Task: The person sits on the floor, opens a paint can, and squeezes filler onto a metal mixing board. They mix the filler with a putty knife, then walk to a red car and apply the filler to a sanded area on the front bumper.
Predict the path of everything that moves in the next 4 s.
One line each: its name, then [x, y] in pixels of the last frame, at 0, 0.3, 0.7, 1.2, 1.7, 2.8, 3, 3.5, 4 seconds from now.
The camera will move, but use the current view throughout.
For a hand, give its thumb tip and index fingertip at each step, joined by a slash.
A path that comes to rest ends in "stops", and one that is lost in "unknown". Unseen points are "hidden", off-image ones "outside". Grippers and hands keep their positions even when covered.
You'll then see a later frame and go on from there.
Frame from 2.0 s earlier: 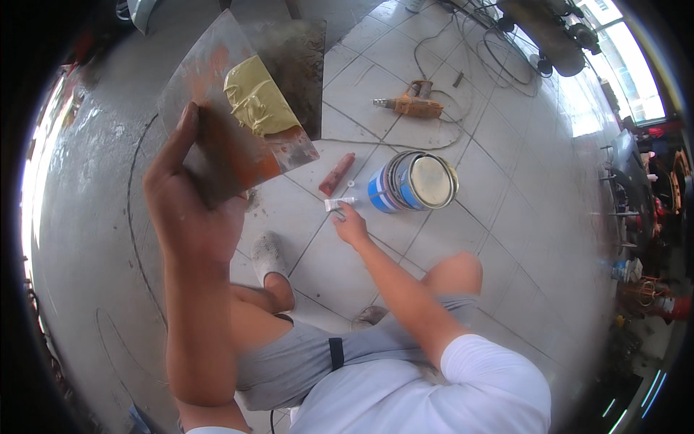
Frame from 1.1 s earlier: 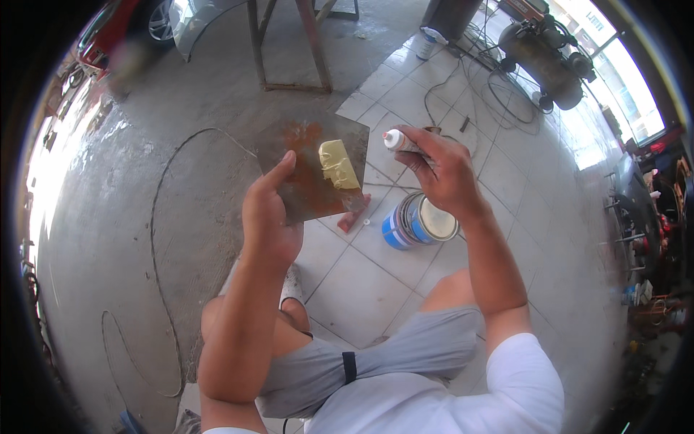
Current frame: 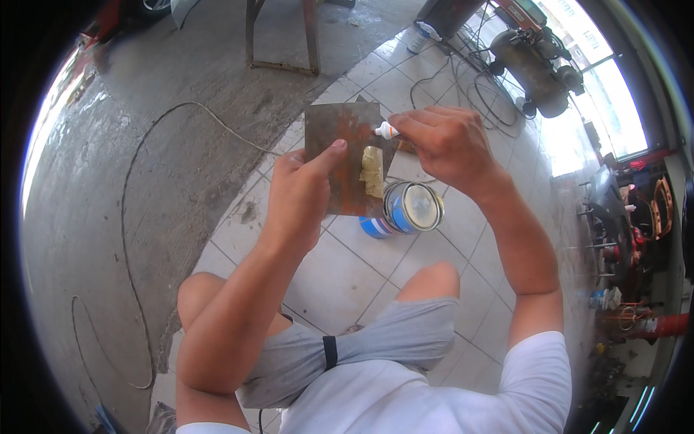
rust-stained metal mixing board with yellow filler: [344, 159] [344, 159] [347, 159] [286, 128] [282, 171] [262, 164] [250, 154] [247, 149] [307, 158]
plain gray metal spreader: [389, 152] [388, 152] [392, 155] [329, 121] [318, 175] [290, 167] [278, 155] [278, 147] [349, 170]
white hardener tube: [394, 131] [391, 134] [395, 133] [387, 176] [406, 165] [390, 175] [474, 200] [345, 230] [394, 178]
left hand: [349, 142]/[344, 146] [350, 144]/[350, 147] [349, 139]/[342, 148] [286, 116]/[271, 124] [299, 155]/[263, 151] [267, 147]/[240, 145] [256, 137]/[224, 134] [258, 130]/[226, 127] [307, 141]/[272, 141]
right hand: [416, 131]/[396, 124] [413, 136]/[398, 130] [415, 137]/[404, 130] [390, 167]/[391, 163] [401, 158]/[396, 151] [376, 190]/[378, 159] [458, 231]/[445, 208] [346, 237]/[336, 229] [389, 186]/[383, 176]

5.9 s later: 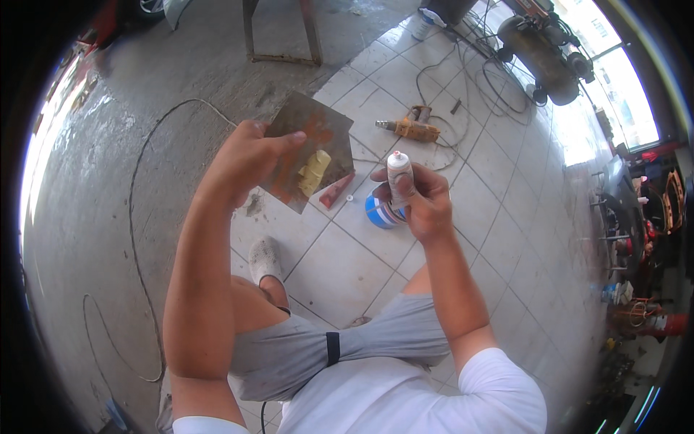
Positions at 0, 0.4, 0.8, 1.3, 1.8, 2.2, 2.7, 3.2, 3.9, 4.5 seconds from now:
rust-stained metal mixing board with yellow filler: [301, 150] [308, 146] [322, 148] [320, 153] [323, 156] [319, 157] [319, 158] [321, 160] [321, 162] [313, 147]
plain gray metal spreader: [342, 162] [351, 160] [369, 167] [368, 172] [367, 175] [363, 174] [365, 177] [366, 178] [367, 180] [362, 159]
white hardener tube: [400, 176] [391, 148] [379, 139] [369, 139] [368, 141] [361, 140] [362, 141] [361, 142] [362, 146] [438, 152]
left hand: [301, 133]/[273, 138] [314, 129]/[275, 131] [326, 131]/[297, 137] [329, 133]/[294, 137] [328, 139]/[301, 141] [320, 137]/[294, 141] [325, 139]/[289, 139] [320, 141]/[299, 144] [328, 145]/[287, 139] [307, 125]/[275, 131]
right hand: [402, 174]/[383, 163] [389, 159]/[386, 141] [376, 152]/[380, 132] [381, 149]/[378, 137] [384, 146]/[380, 139] [378, 144]/[381, 144] [383, 143]/[375, 143] [384, 144]/[375, 143] [386, 149]/[377, 146] [434, 156]/[437, 142]

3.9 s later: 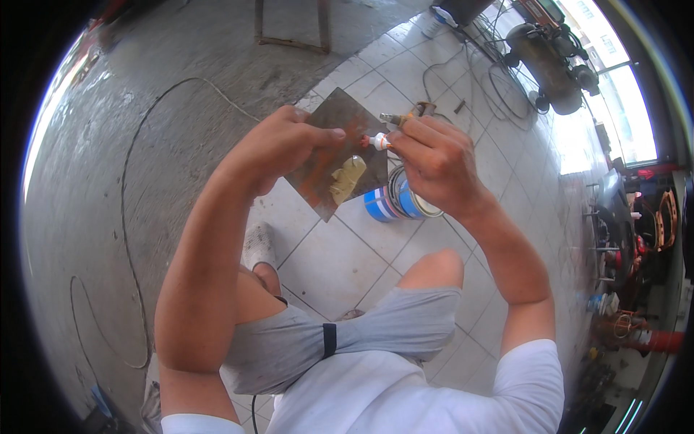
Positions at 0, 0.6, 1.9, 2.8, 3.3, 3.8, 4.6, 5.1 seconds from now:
rust-stained metal mixing board with yellow filler: [333, 154] [324, 138] [349, 152] [356, 154] [337, 145] [330, 149] [346, 161] [352, 171]
plain gray metal spreader: [378, 177] [373, 154] [377, 177] [382, 176] [365, 167] [356, 171] [378, 181] [383, 192]
white hardener tube: [383, 142] [444, 154] [441, 188] stops
left hand: [344, 137]/[298, 127] [323, 115]/[284, 118] [355, 131]/[348, 130] [370, 135]/[357, 127] [342, 124]/[337, 119] [334, 129]/[329, 127] [360, 146]/[340, 144] [364, 149]/[342, 149]
right hand: [403, 147]/[394, 143] [441, 157]/[446, 144] [603, 409]/[617, 401] [612, 398]/[621, 389] [437, 319]/[467, 306] [323, 289]/[328, 281] [366, 258]/[366, 244] [391, 222]/[398, 198]

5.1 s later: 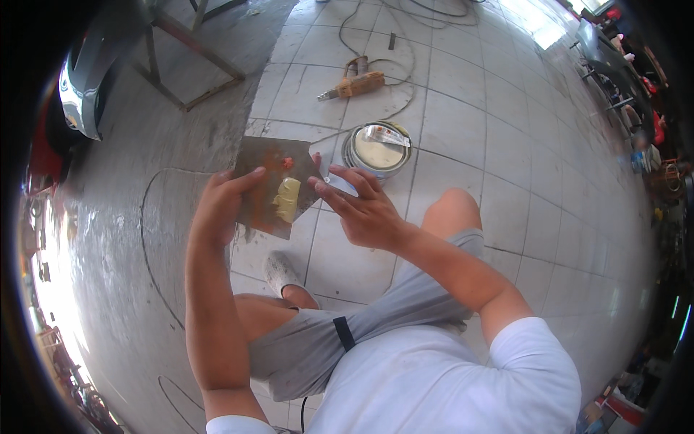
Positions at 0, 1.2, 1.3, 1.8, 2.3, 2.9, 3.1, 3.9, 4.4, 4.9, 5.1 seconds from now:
rust-stained metal mixing board with yellow filler: [271, 187] [273, 201] [266, 191] [222, 152] [219, 148] [220, 149] [221, 148] [225, 156] [227, 156] [229, 142] [259, 136]
plain gray metal spreader: [311, 184] [314, 208] [310, 190] [246, 112] [246, 111] [248, 111] [250, 110] [256, 120] [264, 119] [262, 110] [293, 105]
white hardener tube: [389, 136] [389, 136] [389, 136] [389, 136] [386, 136] [394, 130] [393, 137] [370, 159] [370, 162] [375, 146] [379, 139]
left hand: [260, 166]/[258, 172] [262, 180]/[258, 188] [253, 173]/[252, 179] [198, 159]/[210, 153] [190, 154]/[202, 150] [192, 151]/[205, 151] [191, 152]/[203, 151] [195, 158]/[206, 158] [199, 153]/[210, 154] [200, 144]/[216, 141] [224, 140]/[245, 132]
right hand: [343, 203]/[316, 185] [358, 182]/[335, 149] [354, 181]/[345, 150] [242, 226]/[233, 203] [371, 166]/[368, 149] [388, 137]/[389, 125] [379, 146]/[380, 141] [364, 168]/[373, 153] [367, 172]/[371, 155] [361, 145]/[367, 129] [308, 121]/[298, 110]

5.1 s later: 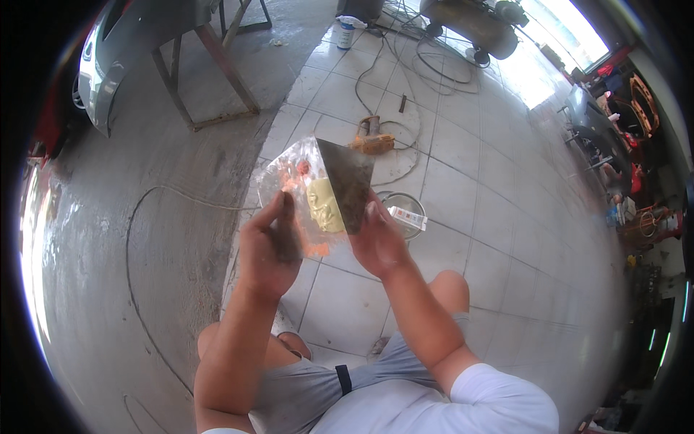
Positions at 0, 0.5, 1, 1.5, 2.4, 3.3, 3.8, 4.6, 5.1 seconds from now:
rust-stained metal mixing board with yellow filler: [306, 199] [136, 252] hidden hidden hidden hidden hidden hidden hidden
plain gray metal spreader: [349, 179] [445, 204] hidden hidden hidden hidden hidden hidden hidden
left hand: [270, 195]/[290, 190] [99, 258]/[140, 237] unknown
right hand: [365, 202]/[348, 182] [458, 249]/[439, 171] unknown

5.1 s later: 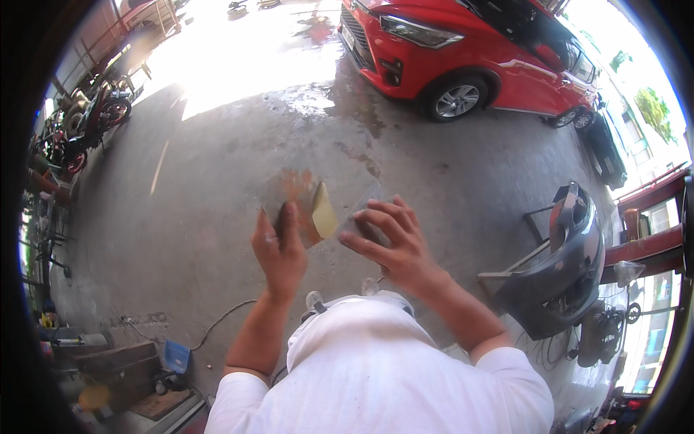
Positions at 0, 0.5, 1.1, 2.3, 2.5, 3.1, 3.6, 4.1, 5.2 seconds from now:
rust-stained metal mixing board with yellow filler: [301, 205] [309, 210] [279, 191] [285, 193] [312, 204] [276, 202] [266, 195] [299, 109] [395, 92]
plain gray metal spreader: [363, 219] [347, 223] [353, 241] [359, 232] [357, 223] [344, 231] [304, 211] [329, 116] [414, 107]
left hand: [290, 208]/[287, 196] [289, 208]/[296, 198] [273, 204]/[275, 195] [279, 208]/[279, 195] [297, 201]/[300, 188] [269, 223]/[265, 212] [254, 206]/[255, 199] [292, 116]/[292, 113] [389, 94]/[390, 93]
right hand: [373, 248]/[338, 241] [362, 255]/[334, 245] [364, 269]/[335, 266] [366, 267]/[335, 264] [362, 254]/[342, 247] [352, 260]/[323, 260] [316, 241]/[284, 235] [325, 150]/[304, 130] [407, 128]/[400, 102]

